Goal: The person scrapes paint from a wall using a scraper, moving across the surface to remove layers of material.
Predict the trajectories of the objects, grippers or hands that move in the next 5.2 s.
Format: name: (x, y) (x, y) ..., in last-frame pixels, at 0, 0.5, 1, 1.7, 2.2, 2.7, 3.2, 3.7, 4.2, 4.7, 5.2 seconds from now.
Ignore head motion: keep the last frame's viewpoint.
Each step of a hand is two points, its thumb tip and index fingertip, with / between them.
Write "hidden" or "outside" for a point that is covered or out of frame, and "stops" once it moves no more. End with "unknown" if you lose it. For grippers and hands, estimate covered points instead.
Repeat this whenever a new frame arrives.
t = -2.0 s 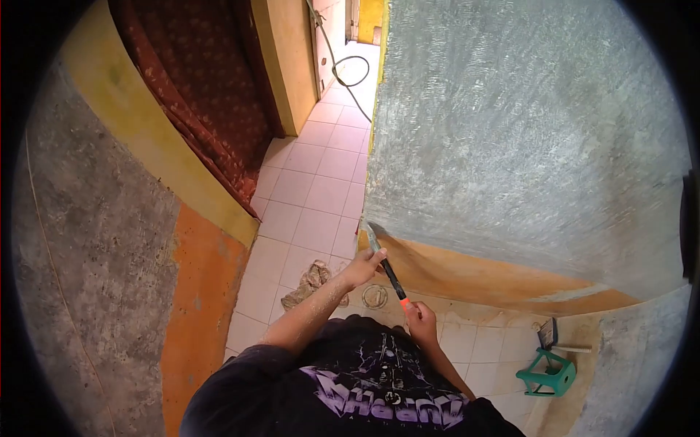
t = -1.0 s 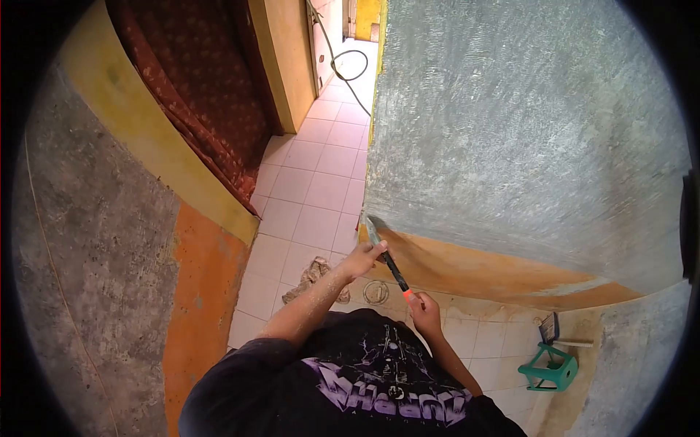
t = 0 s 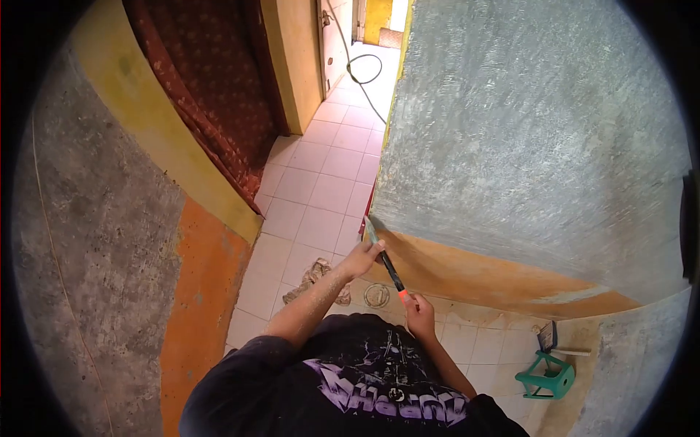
black and orange paint scraper: (390, 269) (398, 274) (407, 296) (510, 376) (548, 358) (580, 348) (601, 349) (611, 330) (610, 318) stops
left hand: (386, 242)/(385, 255) (393, 247)/(389, 257) (397, 268)/(398, 277) (517, 357)/(512, 362) (556, 337)/(554, 343) (589, 327)/(585, 334) (606, 330)/(606, 337) (616, 306)/(618, 311) (614, 297)/(614, 301) stops
right hand: (409, 296)/(409, 300) (412, 301)/(410, 306) (418, 324)/(420, 325) (506, 400)/(502, 399) (541, 382)/(538, 378) (571, 371)/(571, 366) (598, 365)/(593, 368) (608, 340)/(604, 343) (607, 328)/(603, 331) (609, 330)/(605, 330) (612, 328)/(609, 329)

